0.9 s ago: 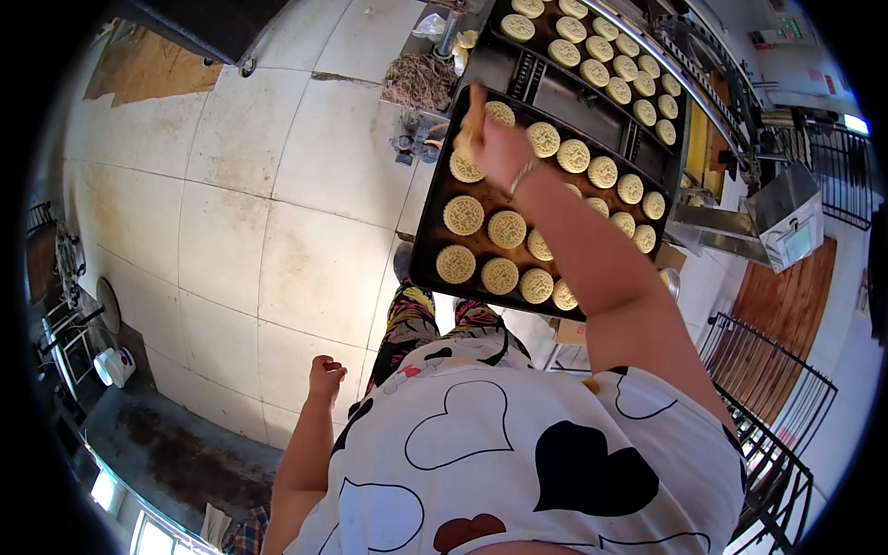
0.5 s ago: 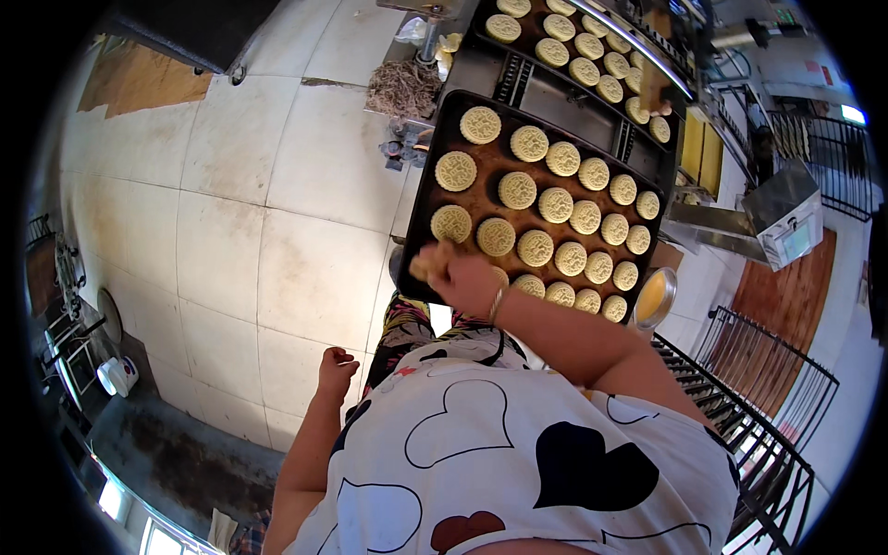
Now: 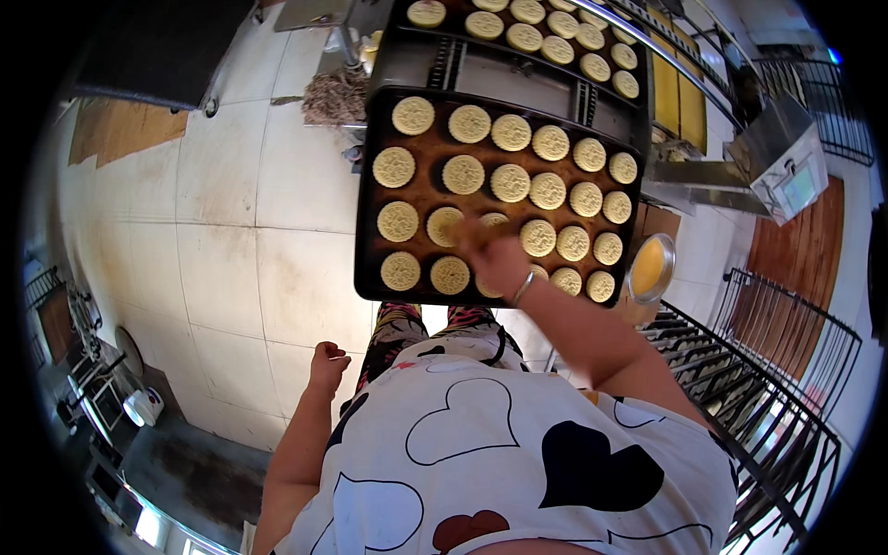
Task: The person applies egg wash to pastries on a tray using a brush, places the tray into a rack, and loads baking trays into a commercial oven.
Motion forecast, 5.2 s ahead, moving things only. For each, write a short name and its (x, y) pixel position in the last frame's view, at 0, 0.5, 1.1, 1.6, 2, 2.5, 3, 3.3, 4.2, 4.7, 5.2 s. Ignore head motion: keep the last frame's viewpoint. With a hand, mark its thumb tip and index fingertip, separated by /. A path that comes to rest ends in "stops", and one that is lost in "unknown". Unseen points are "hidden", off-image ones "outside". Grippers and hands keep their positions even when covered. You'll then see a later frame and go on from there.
wooden pastry brush: (475, 233) (593, 205) (625, 145) (588, 308) (625, 304) (610, 300) (515, 49) stops
black baking tray of pastries: (505, 198) (505, 198) (505, 198) (505, 198) (505, 198) (505, 198) (500, 200) (504, 202) (515, 259) (527, 290) (528, 285)
left hand: (348, 360)/(336, 349) (383, 350)/(371, 335) (415, 348)/(403, 333) (533, 353)/(526, 338) (713, 439)/(727, 415) (696, 446)/(710, 422) (672, 465)/(686, 442) (408, 227)/(400, 199) (404, 179)/(419, 186) (503, 134)/(501, 148) (552, 120)/(564, 115)
right hand: (471, 242)/(473, 240) (606, 223)/(604, 212) (645, 165)/(645, 162) (603, 310)/(606, 295) (626, 302)/(637, 295) (604, 297)/(598, 296) (604, 290)/(597, 284) (617, 280)/(604, 274) (568, 398)/(541, 389) (481, 445)/(468, 427) (467, 447)/(481, 420)

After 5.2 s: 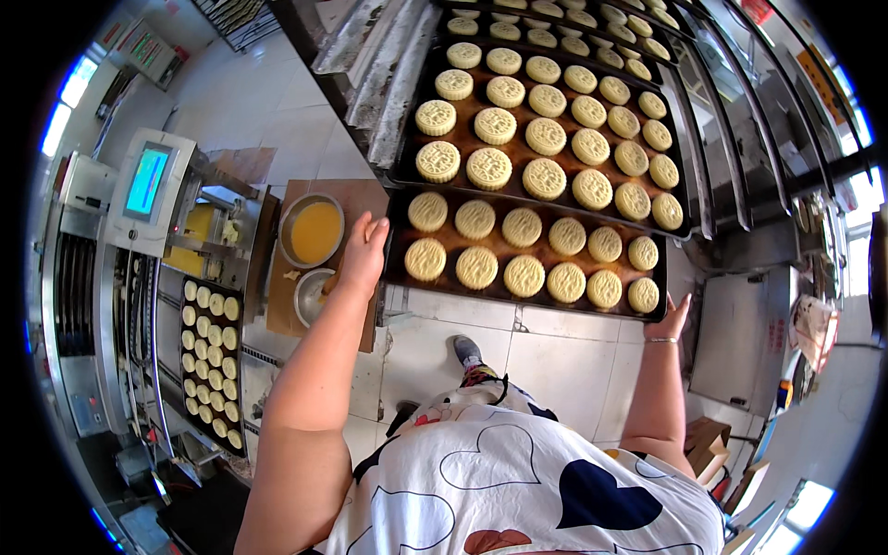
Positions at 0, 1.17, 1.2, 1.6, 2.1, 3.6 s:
black baking tray of pastries: (212, 361) (217, 333) (218, 332) (240, 339) stops
round patterned pastry: hidden (158, 315) (158, 315) (158, 315) (182, 303) (242, 290)
round patterned pastry: hidden (172, 317) (172, 317) (172, 317) (172, 317) (194, 310)
left hand: (385, 225)/(380, 217) (276, 376)/(279, 374) (277, 377)/(279, 375) (302, 393)/(307, 391) (258, 384)/(241, 374) (259, 385)/(239, 383)
right hand: (685, 291)/(660, 283) (340, 277)/(340, 270) (338, 278)/(336, 272) (339, 271)/(335, 267) (247, 296)/(232, 284) (271, 310)/(255, 302)

